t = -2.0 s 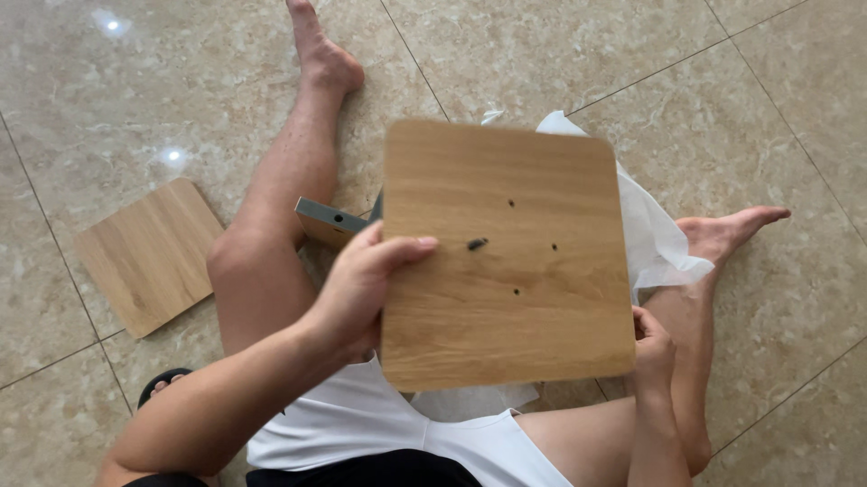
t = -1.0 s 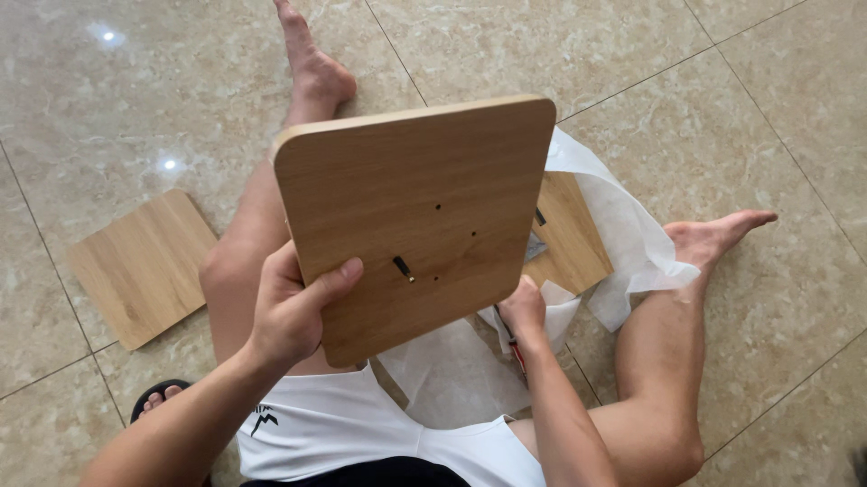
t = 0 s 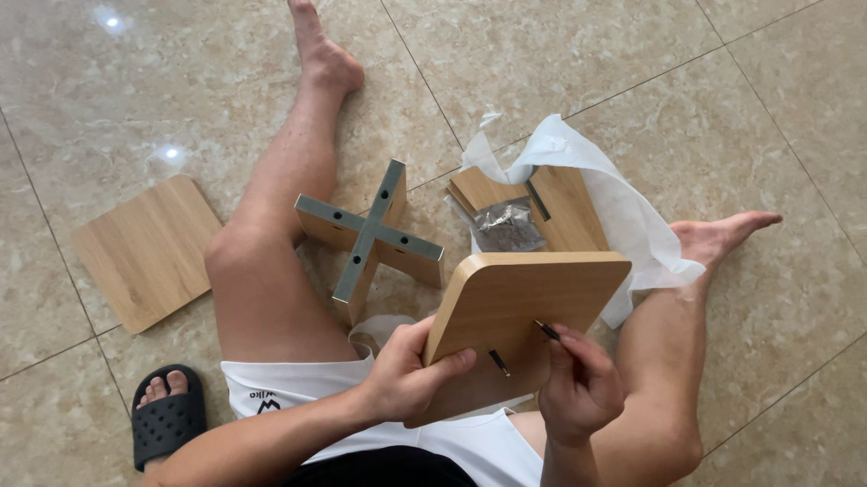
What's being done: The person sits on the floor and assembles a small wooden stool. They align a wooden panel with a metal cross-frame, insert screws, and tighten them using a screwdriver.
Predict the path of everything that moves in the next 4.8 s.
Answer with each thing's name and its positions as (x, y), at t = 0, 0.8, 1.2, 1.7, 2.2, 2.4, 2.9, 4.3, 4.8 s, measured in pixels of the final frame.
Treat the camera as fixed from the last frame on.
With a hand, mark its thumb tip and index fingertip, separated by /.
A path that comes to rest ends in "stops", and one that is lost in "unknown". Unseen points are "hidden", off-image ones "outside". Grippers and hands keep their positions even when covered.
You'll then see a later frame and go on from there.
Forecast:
square wooden panel with drilled holes: (512, 329) (522, 334) (517, 323) (510, 327) (480, 262) (457, 210) (500, 233) (431, 175) (441, 183)
red-handled screwdriver: (527, 360) (527, 360) (527, 360) (527, 360) (548, 365) (597, 336) (617, 396) (528, 303) (528, 325)
black connector screw: (547, 330) hidden hidden (537, 324) (514, 250) (495, 226) hidden hidden hidden
left hand: (470, 358)/(479, 335) (468, 399)/(496, 347) (459, 382)/(500, 336) (470, 359)/(483, 320) (421, 277)/(429, 259) (403, 277)/(406, 243) (366, 308)/(418, 263) (349, 264)/(372, 215) (348, 269)/(384, 227)
right hand: (556, 341)/(568, 342) (536, 362)/(538, 348) (543, 339)/(530, 331) (546, 355)/(549, 351) (540, 349)/(537, 347) (607, 357)/(601, 336) (639, 403)/(656, 381) (572, 340)/(594, 323) (587, 354)/(563, 326)

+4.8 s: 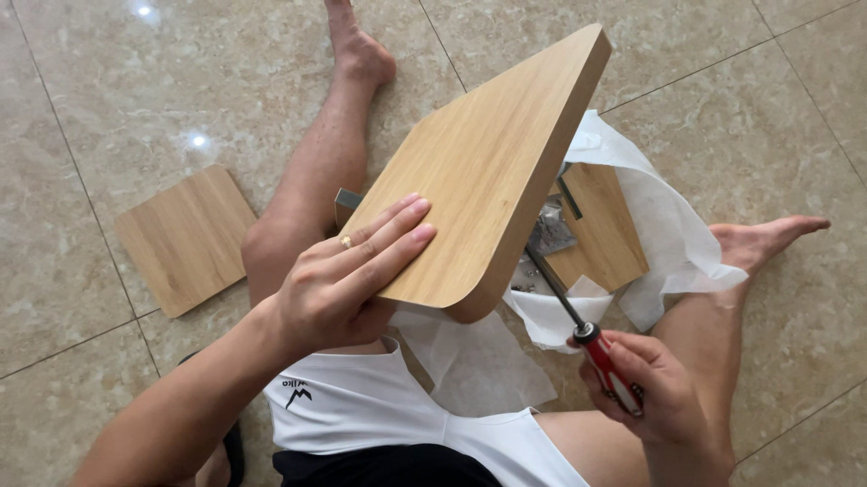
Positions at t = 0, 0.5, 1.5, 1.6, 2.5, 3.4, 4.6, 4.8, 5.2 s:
square wooden panel with drilled holes: (477, 179) (528, 130) (571, 130) (576, 130) (595, 138) (537, 185) (523, 213) (524, 212) (523, 205)
red-handled screwdriver: (587, 334) (676, 310) (809, 326) (801, 341) (776, 353) (703, 329) (676, 334) (669, 340) (660, 342)
black connector screw: hidden hidden (604, 157) (608, 161) (616, 170) (564, 196) (545, 228) (544, 225) (543, 221)
left hand: (379, 263)/(419, 222) (442, 234)/(445, 181) (511, 223)/(513, 165) (515, 229)/(515, 165) (517, 247)/(526, 174) (491, 255)/(497, 198) (482, 275)/(494, 215) (487, 271)/(493, 215) (477, 274)/(491, 210)
right hand: (614, 355)/(589, 325) (688, 338)/(713, 323) (814, 356)/(835, 349) (812, 360)/(834, 353) (783, 372)/(816, 357) (714, 372)/(764, 343) (702, 373)/(723, 350) (693, 370)/(708, 344) (693, 370)/(689, 354)

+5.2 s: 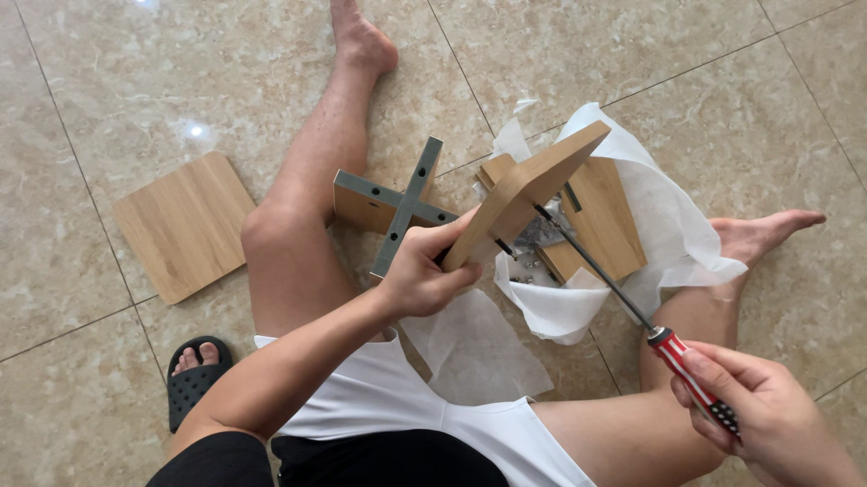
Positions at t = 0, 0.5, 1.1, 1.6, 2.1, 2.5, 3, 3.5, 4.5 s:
red-handled screwdriver: (658, 335) (662, 326) (655, 327) (662, 325) (657, 316) (649, 316) (652, 323) (658, 317) (654, 305)
left hand: (476, 265)/(491, 201) (482, 265)/(494, 200) (480, 266)/(495, 199) (465, 265)/(492, 201) (471, 264)/(497, 197) (478, 261)/(498, 194) (472, 270)/(499, 201) (487, 264)/(504, 198) (500, 250)/(497, 197)
right hand: (691, 364)/(687, 348) (689, 359)/(708, 334) (669, 359)/(696, 331) (691, 346)/(671, 332) (666, 340)/(684, 318) (675, 345)/(665, 328) (675, 350)/(683, 332) (665, 350)/(691, 329) (668, 328)/(688, 308)

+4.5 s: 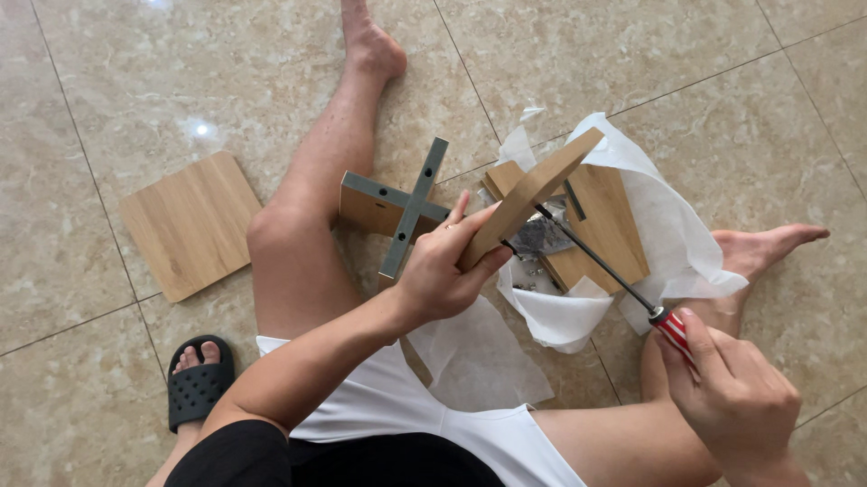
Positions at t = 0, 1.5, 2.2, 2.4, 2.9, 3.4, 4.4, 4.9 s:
square wooden panel with drilled holes: (531, 198) (529, 198) (533, 216) (547, 263) (543, 323) (525, 348) (463, 359) (482, 344)
red-handled screwdriver: (657, 314) (731, 347) (703, 338) (780, 369) (711, 365) (653, 374) (549, 339) (543, 361)
black connector screw: (545, 212) (539, 213) (552, 226) (574, 259) (568, 293) (549, 318) (482, 334) (498, 320)
left hand: (506, 256)/(504, 204) (490, 255)/(507, 200) (493, 252)/(502, 199) (501, 271)/(513, 228) (492, 288)/(503, 270) (486, 304)/(496, 289) (426, 367)/(447, 353) (440, 358)/(463, 338)
right hand: (671, 337)/(690, 318) (641, 328)/(651, 300) (654, 346)/(667, 327) (685, 349)/(686, 353) (639, 343)/(642, 344) (601, 365)/(610, 367) (536, 334)/(550, 339) (548, 287)/(552, 289)

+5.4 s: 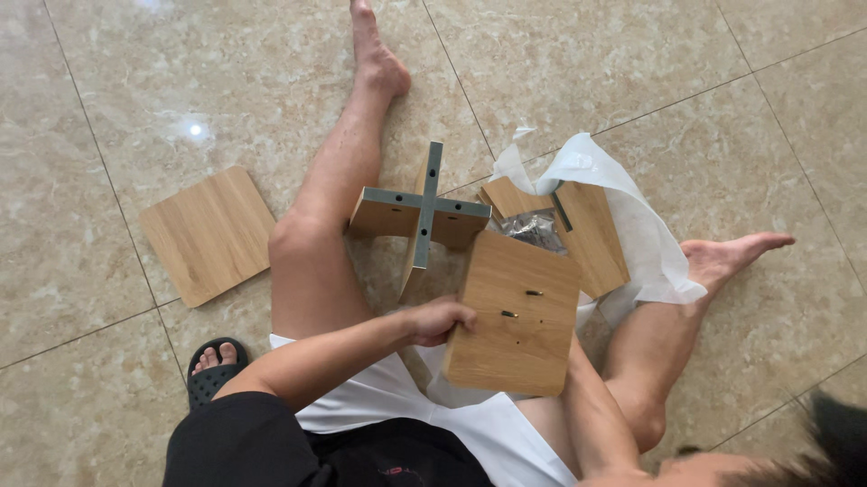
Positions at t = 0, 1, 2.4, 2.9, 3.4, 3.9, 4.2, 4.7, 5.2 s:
square wooden panel with drilled holes: (515, 315) (570, 253) (575, 211) (565, 201) (563, 212) (517, 204) (516, 189) (511, 169) (535, 174)
red-handled screwdriver: (533, 349) (533, 349) (533, 349) (533, 349) (533, 349) (533, 349) (532, 339) (614, 343) (618, 346)
black connector screw: (534, 292) (587, 231) (586, 229) (576, 220) (578, 231) (539, 185) (534, 159) (537, 158) (559, 172)
black connector screw: hidden (584, 290) (557, 264) (544, 254) (547, 261) (547, 241) (550, 226) (513, 221) (527, 226)
left hand: (475, 326)/(494, 315) (529, 287)/(539, 261) (521, 294)/(538, 234) (505, 288)/(526, 225) (505, 293)/(526, 229) (493, 261)/(493, 225) (482, 227)/(482, 198) (474, 185)/(480, 155) (505, 199)/(508, 165)
right hand: (549, 275)/(551, 274) (593, 300)/(597, 288) (564, 271)/(563, 256) (554, 243)/(541, 249) (547, 263)/(547, 254) (633, 254)/(616, 263) (524, 352)/(542, 344) (620, 358)/(633, 335) (638, 349)/(649, 327)

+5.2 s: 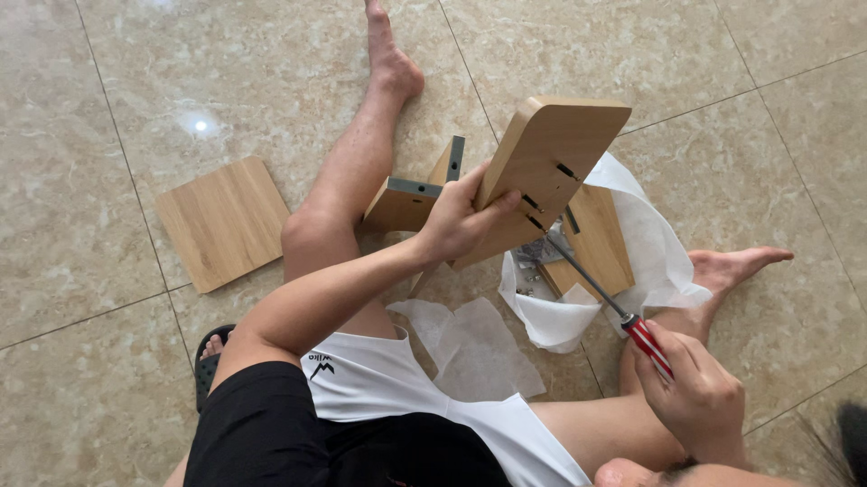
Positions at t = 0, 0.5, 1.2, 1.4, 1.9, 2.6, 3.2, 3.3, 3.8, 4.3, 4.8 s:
red-handled screwdriver: (630, 322) (628, 318) (615, 323) (612, 319) (610, 323) (610, 323) (605, 324) (608, 322) (605, 320) (607, 324) (595, 322)
black connector screw: (568, 172) (568, 177) (568, 182) stops
left hand: (515, 196)/(518, 164) (517, 201)/(522, 168) (517, 207)/(529, 180) (520, 211)/(531, 184) (519, 209)/(529, 179) (523, 211)/(530, 174) (530, 218)/(537, 173) (529, 217)/(536, 172) (529, 225)/(538, 173) (523, 208)/(531, 174) (526, 209)/(532, 169)
right hand: (639, 347)/(650, 325) (639, 339)/(647, 317) (621, 353)/(630, 327) (628, 340)/(622, 328) (620, 348)/(635, 326) (622, 356)/(632, 332) (619, 357)/(631, 338) (617, 355)/(638, 336) (626, 336)/(616, 330) (612, 346)/(625, 325) (611, 354)/(625, 339)

